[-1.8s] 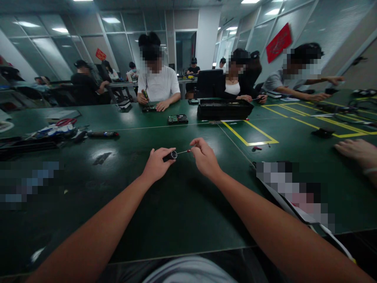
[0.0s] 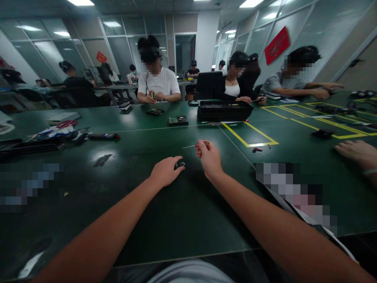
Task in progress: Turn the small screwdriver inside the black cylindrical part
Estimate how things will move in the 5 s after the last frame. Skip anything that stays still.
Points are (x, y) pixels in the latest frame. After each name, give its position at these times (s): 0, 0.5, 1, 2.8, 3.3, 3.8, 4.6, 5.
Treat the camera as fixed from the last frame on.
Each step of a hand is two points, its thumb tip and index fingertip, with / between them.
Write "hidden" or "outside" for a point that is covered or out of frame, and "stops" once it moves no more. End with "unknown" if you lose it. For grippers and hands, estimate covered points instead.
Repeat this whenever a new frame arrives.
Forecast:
black cylindrical part: (179, 164) (178, 165) (175, 162) hidden hidden (57, 188) (170, 157) (168, 157)
small round metal cap: (183, 164) hidden hidden hidden hidden hidden (170, 156) (170, 156)

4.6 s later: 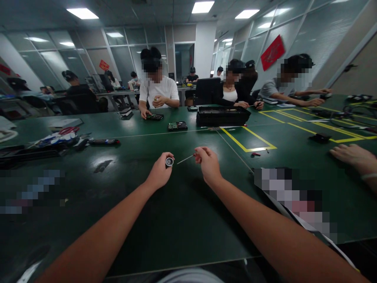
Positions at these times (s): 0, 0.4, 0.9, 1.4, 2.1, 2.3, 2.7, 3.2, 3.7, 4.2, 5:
black cylindrical part: (169, 162) (167, 163) (168, 162) (168, 162) (168, 162) (169, 164) (169, 163) (170, 163) (169, 162) (177, 170) (184, 179)
small red-handled screwdriver: (191, 156) (187, 155) (186, 156) (183, 158) (185, 160) (186, 160) (185, 161) (189, 157) (191, 154) (194, 156) (195, 157)
small round metal cap: (169, 162) (169, 162) (171, 162) (171, 161) (171, 162) (173, 163) (172, 162) (174, 161) (193, 181) (193, 181) hidden
left hand: (170, 165)/(174, 157) (172, 167)/(172, 158) (173, 167)/(174, 157) (171, 166)/(173, 156) (172, 167)/(174, 156) (173, 168)/(175, 157) (172, 168)/(174, 157) (173, 165)/(176, 155) (173, 165)/(173, 156) (182, 173)/(183, 168) (189, 181)/(190, 181)
right hand: (197, 147)/(195, 151) (193, 149)/(192, 151) (190, 150)/(189, 155) (186, 157)/(184, 155) (189, 152)/(185, 157) (191, 153)/(187, 151) (190, 152)/(187, 154) (198, 147)/(195, 153) (197, 147)/(196, 149) (198, 146)/(198, 153) (199, 147)/(198, 153)

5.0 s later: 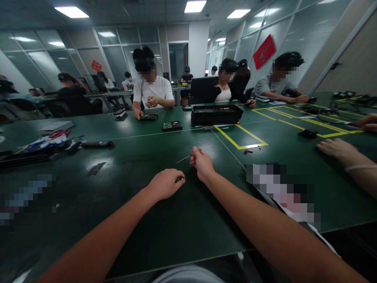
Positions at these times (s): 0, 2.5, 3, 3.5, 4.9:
black cylindrical part: (178, 178) hidden hidden hidden (162, 165)
small red-handled screwdriver: (189, 156) (186, 159) (186, 159) (185, 157) (174, 160)
right hand: (193, 147)/(192, 152) (190, 148)/(189, 154) (189, 148)/(189, 154) (187, 149)/(187, 154) (177, 156)/(176, 155)

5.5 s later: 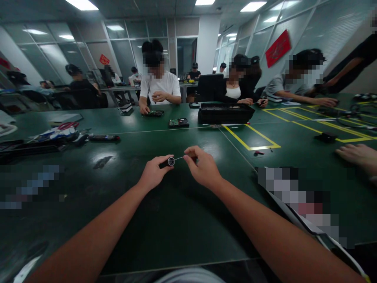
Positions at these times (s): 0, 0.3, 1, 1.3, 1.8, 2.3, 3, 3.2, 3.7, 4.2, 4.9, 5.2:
small red-handled screwdriver: (183, 158) (185, 159) (182, 159) (182, 160) (181, 160) (183, 161) (192, 154) (190, 155) (188, 156) (186, 158) stops
right hand: (185, 156)/(184, 154) (188, 151)/(184, 153) (184, 156)/(182, 150) (185, 156)/(181, 153) (184, 157)/(181, 152) (187, 155)/(185, 151) (201, 142)/(198, 150) (198, 143)/(196, 151) (193, 145)/(192, 154) (190, 152)/(185, 151) (188, 155)/(184, 151) (190, 151)/(186, 156)

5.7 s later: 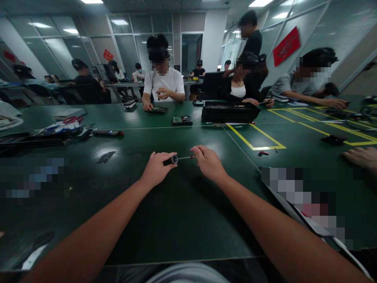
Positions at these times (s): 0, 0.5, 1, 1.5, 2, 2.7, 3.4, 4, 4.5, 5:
right hand: (193, 148)/(189, 151) (192, 149)/(188, 151) (191, 150)/(188, 152) (199, 143)/(198, 149) (200, 143)/(198, 148) (198, 143)/(198, 151) (194, 145)/(199, 156) (192, 146)/(196, 163) (191, 150)/(189, 157) (193, 149)/(188, 151)

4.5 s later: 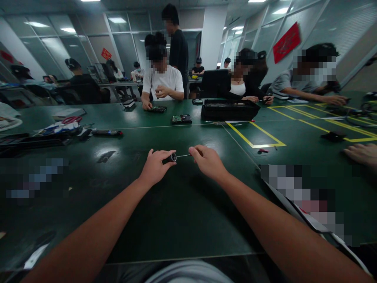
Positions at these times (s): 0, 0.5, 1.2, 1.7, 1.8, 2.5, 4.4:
black cylindrical part: (170, 158) (168, 158) (173, 161) (174, 158) (177, 159) (189, 167) hidden
small red-handled screwdriver: (188, 155) (188, 154) (195, 153) (194, 144) (195, 144) (193, 146) (189, 157)
small round metal cap: (174, 156) (172, 156) (193, 170) (193, 170) (193, 170) hidden hidden
left hand: (173, 161)/(176, 151) (173, 161)/(176, 151) (176, 163)/(180, 152) (178, 161)/(178, 152) (179, 162)/(182, 151) (194, 174)/(192, 171) unknown
right hand: (191, 149)/(188, 155) (193, 148)/(188, 150) (204, 140)/(202, 146) (197, 143)/(195, 140) (196, 145)/(195, 141) (194, 147)/(193, 144) (192, 147)/(192, 155)

